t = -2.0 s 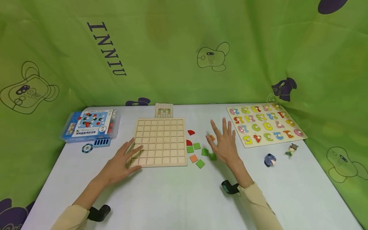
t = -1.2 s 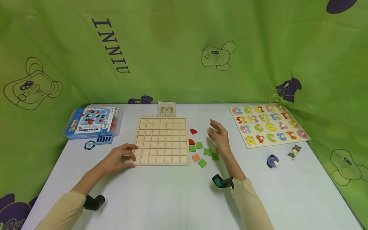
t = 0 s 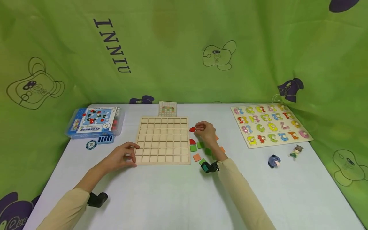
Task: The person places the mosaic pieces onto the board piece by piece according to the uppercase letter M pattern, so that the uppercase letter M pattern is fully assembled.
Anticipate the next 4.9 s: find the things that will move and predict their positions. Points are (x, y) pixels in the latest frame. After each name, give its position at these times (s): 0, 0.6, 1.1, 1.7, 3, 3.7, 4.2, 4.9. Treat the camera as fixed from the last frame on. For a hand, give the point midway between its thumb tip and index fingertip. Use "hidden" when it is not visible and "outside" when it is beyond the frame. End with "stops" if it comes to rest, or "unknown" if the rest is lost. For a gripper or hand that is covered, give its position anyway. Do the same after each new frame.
red quarter-circle tile: (193, 130) (192, 129) (192, 129) (192, 127) (167, 130) (156, 132) (153, 132) (150, 132)
right hand: (195, 129) (194, 128) (193, 128) (194, 126) (168, 129) (157, 131) (153, 131) (150, 132)

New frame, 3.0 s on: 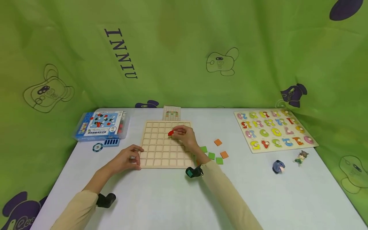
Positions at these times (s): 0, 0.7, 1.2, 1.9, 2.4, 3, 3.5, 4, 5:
red quarter-circle tile: (171, 133) (160, 135) (157, 135) stops
right hand: (172, 132) (161, 134) (157, 134) (155, 135) (155, 135) (155, 135) (157, 133) (184, 130) (217, 164)

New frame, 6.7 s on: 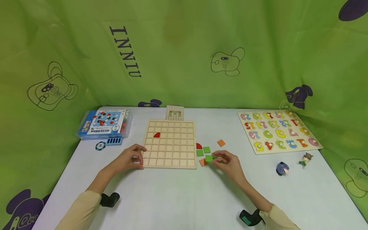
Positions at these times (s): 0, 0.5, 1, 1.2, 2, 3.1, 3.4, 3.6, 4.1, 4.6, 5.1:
green square tile: (209, 158) (203, 145) (195, 139) (191, 137) (176, 133) (164, 134) stops
right hand: (213, 159) (206, 146) (198, 139) (194, 137) (178, 133) (166, 134) (166, 133) (173, 132) (206, 134) (225, 142) (224, 143)

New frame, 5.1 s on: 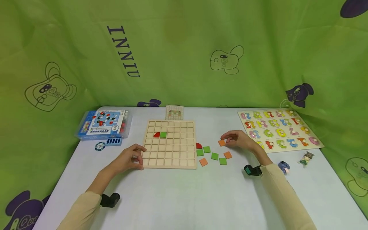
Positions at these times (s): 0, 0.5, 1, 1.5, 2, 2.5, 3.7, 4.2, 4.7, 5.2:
orange square tile: (221, 142) (221, 139) (218, 133) (205, 135) (192, 135) (179, 133) (170, 135) stops
right hand: (224, 142) (224, 140) (222, 134) (208, 134) (195, 133) (181, 132) (176, 132) (199, 134) (224, 153) (226, 164)

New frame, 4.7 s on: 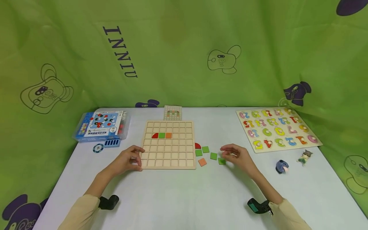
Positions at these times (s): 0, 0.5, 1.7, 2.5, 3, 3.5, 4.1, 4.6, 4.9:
green square tile: (221, 161) (222, 161) (221, 155) (211, 144) (201, 140) (190, 136) (182, 135) (179, 136) (178, 136)
right hand: (222, 153) (224, 164) (224, 156) (215, 145) (204, 140) (192, 137) (184, 135) (181, 135) (180, 135)

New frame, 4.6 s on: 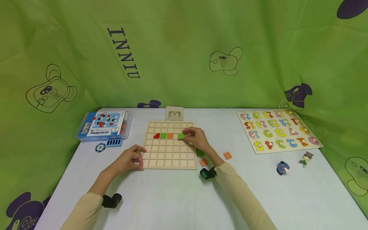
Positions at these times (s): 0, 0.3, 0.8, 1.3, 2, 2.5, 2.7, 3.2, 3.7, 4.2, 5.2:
red quarter-circle tile: (199, 147) (199, 147) (199, 147) (199, 147) (199, 147) (199, 147) (198, 147) (199, 141) (199, 137) (199, 136) (200, 133)
right hand: (183, 136) (181, 135) (180, 134) (183, 133) (212, 138) (203, 147) (201, 148) (199, 143) (204, 135) (199, 137) (202, 134)

